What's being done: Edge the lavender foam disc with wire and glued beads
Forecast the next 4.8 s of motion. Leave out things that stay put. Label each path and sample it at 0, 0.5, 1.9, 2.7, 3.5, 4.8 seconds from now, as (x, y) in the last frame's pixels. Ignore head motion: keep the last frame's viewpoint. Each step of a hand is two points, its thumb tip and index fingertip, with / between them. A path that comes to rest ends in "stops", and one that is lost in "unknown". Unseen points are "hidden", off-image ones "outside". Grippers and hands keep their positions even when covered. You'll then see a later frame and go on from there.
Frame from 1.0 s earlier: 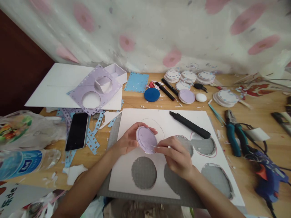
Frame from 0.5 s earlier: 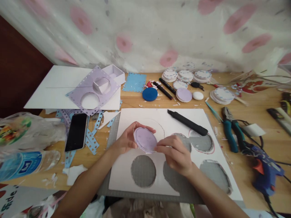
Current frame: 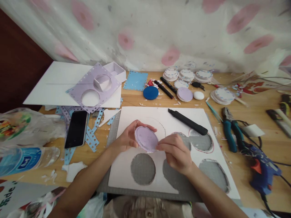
lavender foam disc: (146, 139) (146, 138) (146, 133) (150, 131) (149, 145) (148, 142)
thin wire loop: (162, 127) (161, 125) (153, 119) (155, 118) (153, 169) (155, 160)
left hand: (137, 149)/(145, 129) (136, 151)/(143, 128) (142, 151)/(140, 122) (139, 134)/(136, 140) (141, 136)/(136, 142) (145, 133)/(139, 135)
right hand: (167, 146)/(156, 149) (166, 145)/(156, 149) (154, 139)/(152, 142) (156, 137)/(154, 138) (156, 140)/(154, 144) (152, 135)/(156, 146)

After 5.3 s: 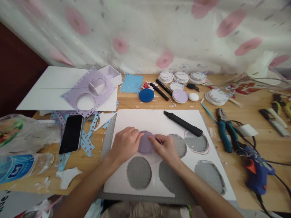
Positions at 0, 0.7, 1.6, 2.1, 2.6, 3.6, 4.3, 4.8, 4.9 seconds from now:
lavender foam disc: (145, 143) (147, 139) (146, 139) (147, 138) (146, 137) (143, 133) (145, 147) (147, 141) (147, 141)
thin wire loop: (154, 162) (153, 160) (150, 155) (149, 156) (150, 149) (146, 145) (145, 131) (148, 129) (148, 129)
left hand: (141, 134)/(138, 140) (142, 136)/(135, 146) (134, 130)/(132, 136) (144, 156)/(137, 156) (150, 149)/(144, 149) (139, 142)/(136, 147) (141, 155)/(129, 153) (146, 145)/(144, 149) (147, 147)/(144, 151)
right hand: (149, 137)/(157, 148) (151, 134)/(159, 147) (152, 134)/(157, 147) (152, 133)/(158, 146) (151, 133)/(156, 145) (147, 139)/(148, 138) (150, 137)/(151, 148) (154, 133)/(151, 144) (154, 133)/(151, 144)

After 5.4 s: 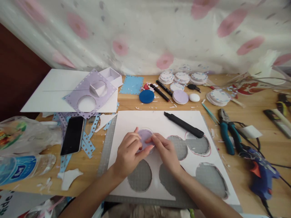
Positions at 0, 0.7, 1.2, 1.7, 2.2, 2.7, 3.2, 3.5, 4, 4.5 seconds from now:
lavender foam disc: (145, 140) (146, 142) (147, 141) (147, 141) (145, 145) (145, 147) (145, 146) (145, 145) (148, 141) (143, 148)
thin wire loop: (146, 128) (148, 131) (148, 129) (148, 129) (147, 130) (148, 135) (148, 135) (146, 134) (148, 130) (154, 152)
left hand: (151, 146)/(143, 153) (151, 152)/(141, 153) (152, 150)/(147, 152) (153, 150)/(148, 153) (143, 143)/(144, 137) (147, 134)/(146, 138) (143, 136)/(143, 140) (141, 137)/(138, 145) (139, 135)/(137, 139) (137, 149)/(152, 125)
right hand: (152, 136)/(147, 144) (155, 134)/(148, 146) (156, 133)/(147, 143) (156, 133)/(148, 143) (154, 135)/(146, 146) (150, 138)/(144, 147) (151, 137)/(145, 147) (151, 136)/(146, 146) (156, 133)/(150, 144) (158, 140)/(151, 140)

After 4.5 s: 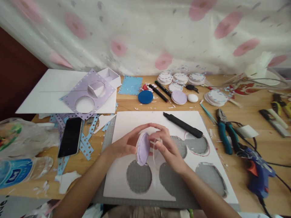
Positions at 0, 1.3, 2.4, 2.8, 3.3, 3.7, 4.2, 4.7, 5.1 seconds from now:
lavender foam disc: (143, 149) (141, 147) (136, 147) (149, 145) (143, 145) (139, 143) (142, 146) (144, 149) (141, 150)
thin wire loop: (154, 153) (155, 133) (148, 150) (150, 155) (146, 155) (143, 152) (145, 156) (145, 159) (143, 161)
left hand: (137, 151)/(152, 126) (136, 130)/(150, 130) (137, 138)/(147, 134) (137, 135)/(142, 125) (138, 137)/(141, 136) (136, 133)/(137, 134) (141, 136)/(142, 137) (144, 138)/(146, 139) (142, 140)/(146, 139)
right hand: (158, 141)/(151, 140) (154, 151)/(146, 150) (153, 141)/(150, 136) (154, 138)/(152, 137) (151, 140)/(152, 134) (149, 144)/(149, 145) (151, 144)/(145, 142) (153, 144)/(144, 143) (152, 143)/(146, 144)

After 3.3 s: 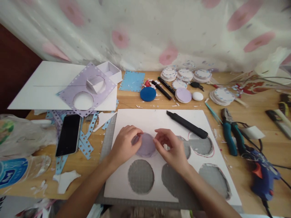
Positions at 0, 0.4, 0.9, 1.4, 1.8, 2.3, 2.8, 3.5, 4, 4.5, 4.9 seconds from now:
thin wire loop: (149, 156) (146, 153) (148, 157) (148, 160) (146, 163) (147, 155) (148, 157) (149, 160) (147, 161) (145, 166) (144, 161)
left hand: (140, 136)/(143, 136) (138, 133)/(139, 133) (144, 136)/(145, 137) (147, 138)/(149, 139) (145, 140)/(149, 139) (143, 137)/(144, 132) (145, 138)/(148, 138) (147, 140)/(150, 141) (146, 155)/(145, 129) (145, 164)/(144, 137) (144, 159)/(141, 135)
right hand: (155, 141)/(155, 134) (152, 144)/(151, 145) (155, 144)/(147, 142) (156, 145)/(147, 144) (155, 144)/(149, 144) (159, 139)/(154, 139) (155, 141)/(151, 141) (155, 141)/(150, 142) (155, 141)/(150, 141) (150, 146)/(146, 147) (162, 147)/(156, 138)

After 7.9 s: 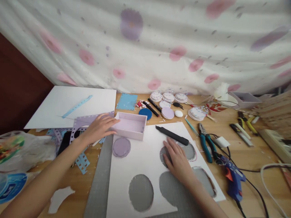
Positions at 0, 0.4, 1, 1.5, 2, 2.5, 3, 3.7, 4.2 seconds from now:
lavender foam disc: (121, 147) (121, 147) (121, 147) (118, 147) (125, 176) stops
thin wire loop: (122, 157) (122, 157) (122, 157) (119, 158) (124, 192) stops
lavender box of beads: (130, 126) (133, 125) (143, 129) (142, 130) (142, 144) (143, 144) (137, 130) stops
black utility knife: (172, 135) (168, 139) (183, 135) (169, 125) (173, 128) stops
teal tweezers: (191, 126) (191, 126) (191, 126) (191, 126) (191, 126) (189, 124) (187, 120) (155, 140) (150, 139)
left hand: (117, 132)/(121, 123) (119, 132)/(118, 132) (128, 134)/(128, 137) (122, 157)/(118, 134) (123, 161)/(125, 147) (124, 157)/(127, 155) (120, 146)/(125, 147) (124, 147)/(128, 149) (125, 146)/(127, 148)
right hand: (166, 154)/(164, 143) (171, 150)/(170, 140) (184, 142)/(184, 137) (174, 135)/(169, 125) (170, 153)/(159, 154) (193, 126)/(189, 126) (188, 119)/(189, 122) (156, 145)/(156, 146) (155, 144)/(157, 146)

